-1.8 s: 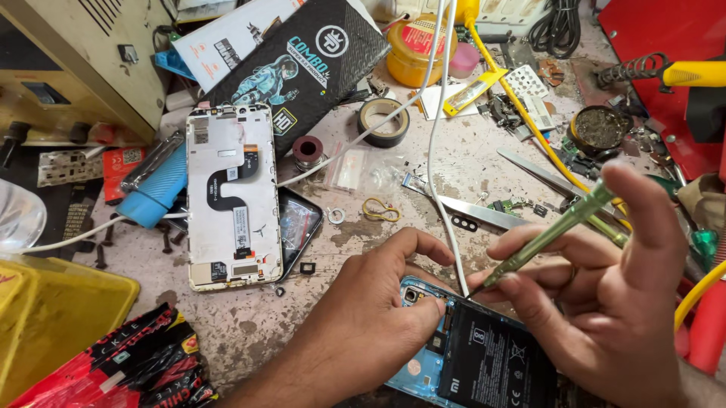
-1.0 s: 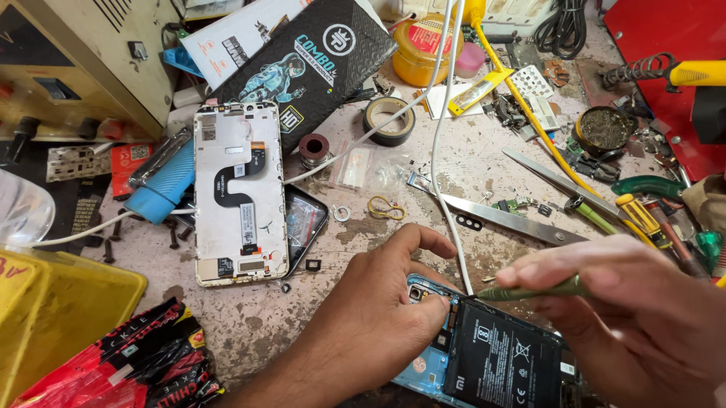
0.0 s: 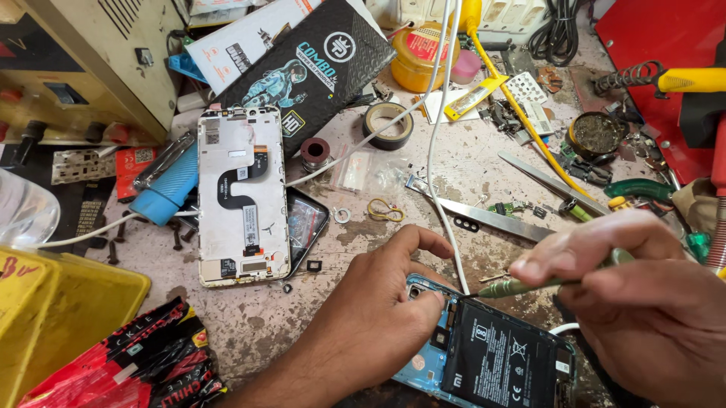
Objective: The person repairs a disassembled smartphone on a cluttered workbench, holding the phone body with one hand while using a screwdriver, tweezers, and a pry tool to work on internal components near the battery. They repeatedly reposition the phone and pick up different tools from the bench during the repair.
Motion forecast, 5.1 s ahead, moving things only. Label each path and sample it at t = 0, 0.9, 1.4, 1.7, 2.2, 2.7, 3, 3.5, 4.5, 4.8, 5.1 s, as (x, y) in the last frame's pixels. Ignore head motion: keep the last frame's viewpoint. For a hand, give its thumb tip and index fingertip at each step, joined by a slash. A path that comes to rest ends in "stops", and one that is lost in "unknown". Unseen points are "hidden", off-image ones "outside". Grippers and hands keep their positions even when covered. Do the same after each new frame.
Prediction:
blue opened smartphone with black Mi battery: (483, 349) (344, 368) outside outside outside outside outside outside outside stops
green precision screwdriver: (547, 280) (215, 310) outside outside outside outside outside outside outside outside outside
left hand: (424, 303)/(437, 258) (166, 320)/(206, 271) outside/(3, 352) outside outside outside outside outside outside outside outside
right hand: (585, 310)/(590, 285) (248, 319)/(228, 258) outside outside outside outside outside outside outside outside outside

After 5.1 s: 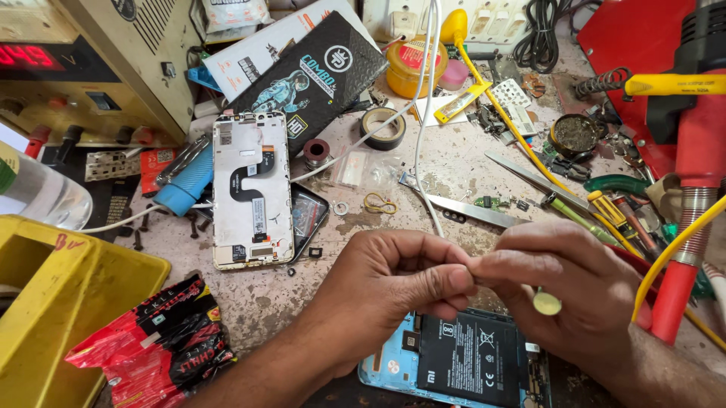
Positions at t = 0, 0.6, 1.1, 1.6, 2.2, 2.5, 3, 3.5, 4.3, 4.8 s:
green precision screwdriver: (544, 300) (538, 168) (572, 225) (584, 240) (572, 272) (558, 266) (489, 278) (452, 299) (424, 336) (415, 346)
left hand: (463, 272)/(473, 270) (447, 243)/(448, 241) (461, 271)/(467, 269) (478, 286)/(476, 278) (470, 299)/(471, 288) (464, 299)/(462, 289) (400, 318)/(425, 314) (370, 322)/(408, 314) (358, 341)/(390, 333) (358, 347)/(386, 338)
right hand: (486, 270)/(493, 257) (548, 158)/(587, 81) (575, 221)/(634, 173) (583, 238)/(644, 192) (556, 273)/(593, 233) (535, 279)/(579, 214) (460, 314)/(511, 224) (430, 327)/(465, 254) (411, 355)/(423, 312) (404, 364)/(412, 323)

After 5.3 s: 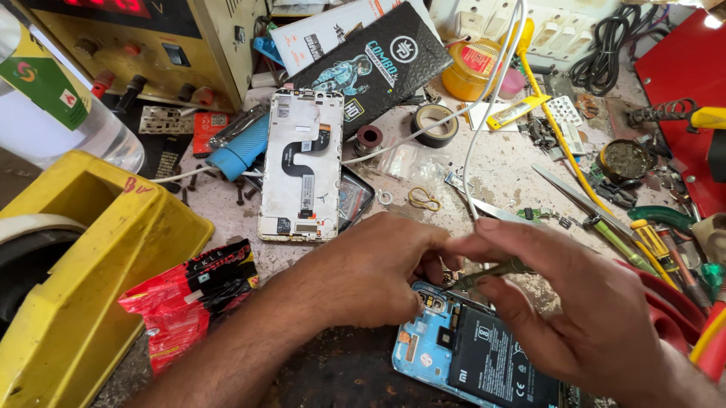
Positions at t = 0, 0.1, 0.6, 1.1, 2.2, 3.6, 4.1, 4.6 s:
blue opened smartphone with black Mi battery: (482, 351) (483, 350) (486, 350) (488, 350) (484, 356) (496, 307) stops
green precision screwdriver: (493, 271) (497, 271) (510, 267) (510, 264) (606, 240) (568, 227) stops
left hand: (412, 304)/(446, 269) (413, 301)/(447, 272) (417, 298)/(450, 274) (417, 297)/(440, 278) (440, 302)/(470, 272) (496, 251)/(490, 226) (492, 256)/(483, 231) (494, 256)/(486, 230)
right hand: (485, 293)/(489, 229) (475, 293)/(484, 222) (489, 289)/(488, 209) (489, 289)/(488, 205) (595, 250)/(643, 168) (556, 268)/(538, 248) (561, 269)/(533, 237) (568, 266)/(535, 244)

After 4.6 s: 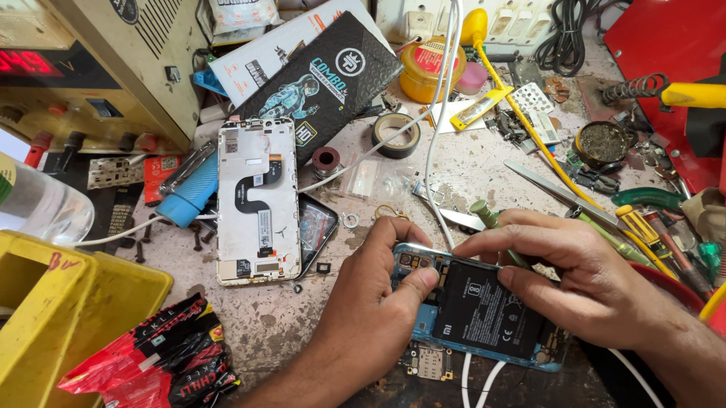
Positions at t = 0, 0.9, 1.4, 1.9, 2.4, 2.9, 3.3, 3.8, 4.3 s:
blue opened smartphone with black Mi battery: (481, 307) (472, 311) (470, 312) (471, 311) (470, 308) (468, 305) (466, 308) (468, 310) (477, 308)
green precision screwdriver: (499, 232) (502, 235) (521, 219) (560, 217) (590, 238) (576, 261) (562, 298) (569, 298) (651, 176)
left hand: (431, 276)/(421, 248) (440, 271)/(428, 240) (438, 267)/(427, 237) (435, 270)/(431, 236) (433, 268)/(427, 230) stops
right hand: (506, 278)/(470, 258) (505, 285)/(464, 253) (509, 258)/(478, 222) (515, 255)/(633, 143) (520, 252)/(529, 231) (492, 273)/(510, 247) (483, 288)/(493, 273) (486, 291)/(495, 275) (584, 182)/(612, 149)

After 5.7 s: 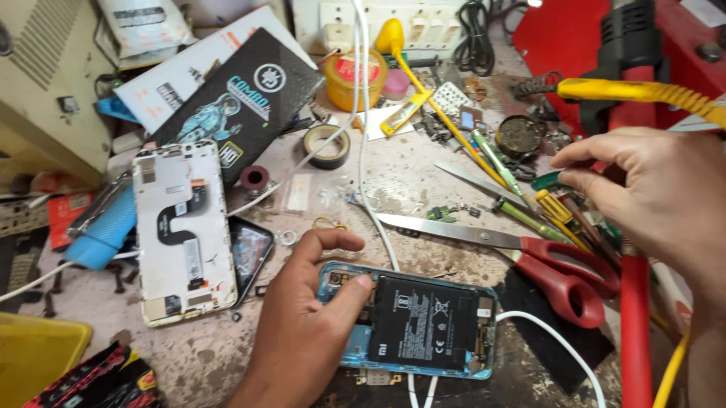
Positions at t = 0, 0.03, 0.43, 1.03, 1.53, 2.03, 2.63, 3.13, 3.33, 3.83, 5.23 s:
blue opened smartphone with black Mi battery: (406, 321) (406, 322) (406, 335) (413, 342) (417, 338) (405, 334) (399, 333) (394, 325) stops
curved metal tweezers: (482, 186) (482, 186) (482, 186) (494, 212) (527, 262) (511, 303) (515, 319) (484, 318) (480, 318) (476, 322) (468, 327)
left hand: (365, 283)/(359, 247) (364, 285)/(359, 248) (370, 291)/(366, 259) (368, 304)/(365, 267) (372, 298)/(368, 268) (364, 299)/(363, 258) (360, 298)/(360, 265) (359, 295)/(357, 268) (358, 296)/(356, 268) (355, 296)/(353, 267) (356, 293)/(354, 260)
right hand: (556, 178)/(554, 160) (561, 180)/(559, 162) (532, 195)/(528, 178) (507, 228)/(510, 210) (471, 279)/(493, 228) (476, 305)/(500, 277) (435, 303)/(435, 263) (434, 295)/(438, 258) (441, 303)/(441, 277) (437, 311)/(422, 283) (425, 312)/(416, 291)

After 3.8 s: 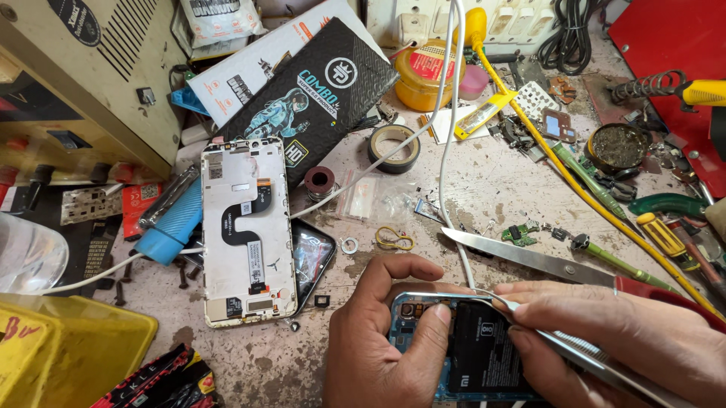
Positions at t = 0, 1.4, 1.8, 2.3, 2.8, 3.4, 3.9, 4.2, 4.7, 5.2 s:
blue opened smartphone with black Mi battery: (479, 348) (482, 346) (482, 344) (482, 345) (489, 354) (506, 355) stops
curved metal tweezers: (590, 357) (578, 362) (561, 363) (556, 361) (582, 308) (565, 314) (563, 310) (564, 309) (559, 310) (555, 305)
left hand: (437, 308)/(436, 275) (436, 304)/(434, 266) (437, 307)/(435, 267) (436, 307)/(434, 272) (437, 322)/(419, 267) (447, 315)/(425, 262) (449, 313)/(426, 263) (448, 313)/(426, 263) (447, 312)/(426, 264) (458, 304)/(427, 252)
right hand: (534, 336)/(523, 303) (520, 336)/(514, 311) (513, 335)/(511, 312) (511, 334)/(518, 303) (511, 325)/(533, 309) (519, 320)/(551, 304) (517, 316)/(548, 297) (517, 317)/(548, 295) (515, 316)/(546, 300) (513, 311)/(543, 287)

